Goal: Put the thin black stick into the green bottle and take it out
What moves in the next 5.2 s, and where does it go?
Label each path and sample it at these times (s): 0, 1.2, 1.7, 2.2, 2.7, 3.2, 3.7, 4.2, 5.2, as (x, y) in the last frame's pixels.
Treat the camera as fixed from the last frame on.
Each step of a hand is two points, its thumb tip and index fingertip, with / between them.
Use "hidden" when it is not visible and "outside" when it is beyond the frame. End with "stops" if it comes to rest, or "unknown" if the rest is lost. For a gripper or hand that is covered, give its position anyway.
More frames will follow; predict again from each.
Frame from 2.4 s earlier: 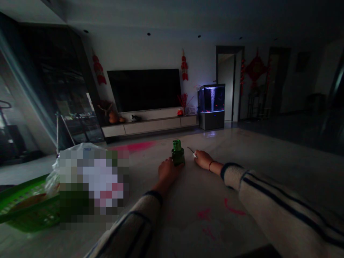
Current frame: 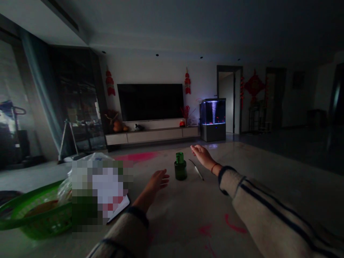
green glass bottle: (181, 170) (182, 177) (185, 185) (185, 186) (185, 189) (185, 189) (184, 188) (181, 180) (176, 180)
shiny green bottle cap: (180, 157) (181, 162) (184, 168) (184, 168) (184, 171) (184, 170) (183, 169) (186, 162) (183, 163)
left hand: (166, 169)/(167, 173) (166, 172)/(168, 175) (171, 180)/(172, 182) (177, 184)/(177, 188) (175, 186)/(175, 189) (169, 180)/(170, 183) (169, 179)/(171, 183) (166, 175)/(173, 181) (168, 173)/(174, 175)
right hand: (191, 147)/(193, 153) (178, 177)/(182, 166) (182, 188)/(183, 174) (183, 188)/(184, 173) (183, 190)/(183, 175) (181, 174)/(182, 170) (181, 178)/(181, 168) (183, 166)/(184, 161) (185, 162)/(186, 160)

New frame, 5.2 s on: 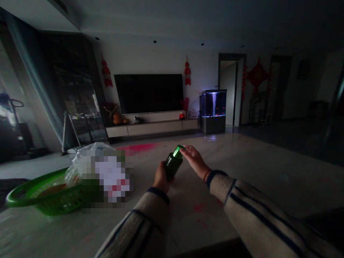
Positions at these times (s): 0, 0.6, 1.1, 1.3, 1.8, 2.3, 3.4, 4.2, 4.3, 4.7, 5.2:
green glass bottle: (173, 166) (174, 167) (174, 167) (174, 166) (175, 168) (182, 161) (184, 163) stops
shiny green bottle cap: (179, 151) (181, 153) (180, 151) (179, 151) (182, 152) (188, 146) stops
left hand: (166, 161)/(171, 163) (168, 165)/(174, 166) (166, 164)/(173, 165) (166, 164)/(174, 165) (167, 164)/(175, 165) (180, 158)/(180, 157) (188, 169)/(184, 162) (189, 168)/(183, 162) (189, 168)/(183, 163) (190, 168)/(185, 162) (190, 165)/(185, 161)
right hand: (181, 150)/(182, 149) (181, 153)/(184, 151) (180, 153)/(181, 148) (181, 152)/(181, 145) (180, 156)/(183, 144) (188, 148)/(189, 140) (192, 148)/(188, 140) (188, 147)/(191, 139) (188, 148)/(191, 140) (191, 148)/(191, 138) (190, 146)/(193, 140)

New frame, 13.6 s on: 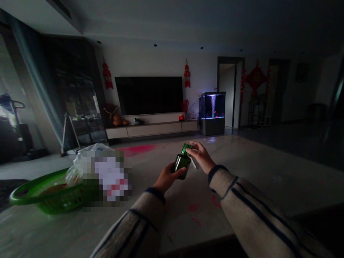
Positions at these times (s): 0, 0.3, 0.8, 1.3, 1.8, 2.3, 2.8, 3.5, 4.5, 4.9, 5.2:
shiny green bottle cap: (187, 150) (187, 150) (189, 147) (190, 147) (192, 148) (194, 151) (200, 159) (204, 166) (213, 161) stops
right hand: (187, 150)/(190, 143) (187, 150)/(190, 142) (189, 147)/(191, 141) (190, 147)/(193, 142) (190, 147)/(193, 143) (193, 151)/(195, 148) (198, 162)/(202, 155) (202, 173)/(200, 161) (210, 158)/(211, 150) (210, 162)/(211, 161) (208, 148)/(208, 150)

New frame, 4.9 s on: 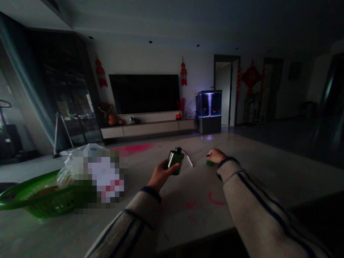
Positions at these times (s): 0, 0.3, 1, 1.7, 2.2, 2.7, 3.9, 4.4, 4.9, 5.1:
left hand: (179, 164)/(177, 162) (179, 164)/(176, 161) (181, 166)/(177, 162) (180, 166)/(176, 161) (181, 167)/(174, 160) (182, 168)/(175, 159) (161, 156)/(172, 160) stops
right hand: (206, 160)/(208, 159) (204, 146)/(204, 148) (180, 159)/(179, 156) (178, 160)/(178, 154) (175, 158)/(178, 155) (174, 158)/(180, 156) (174, 169)/(174, 157) (189, 153)/(188, 155) (191, 164)/(193, 164) (192, 165)/(194, 165)

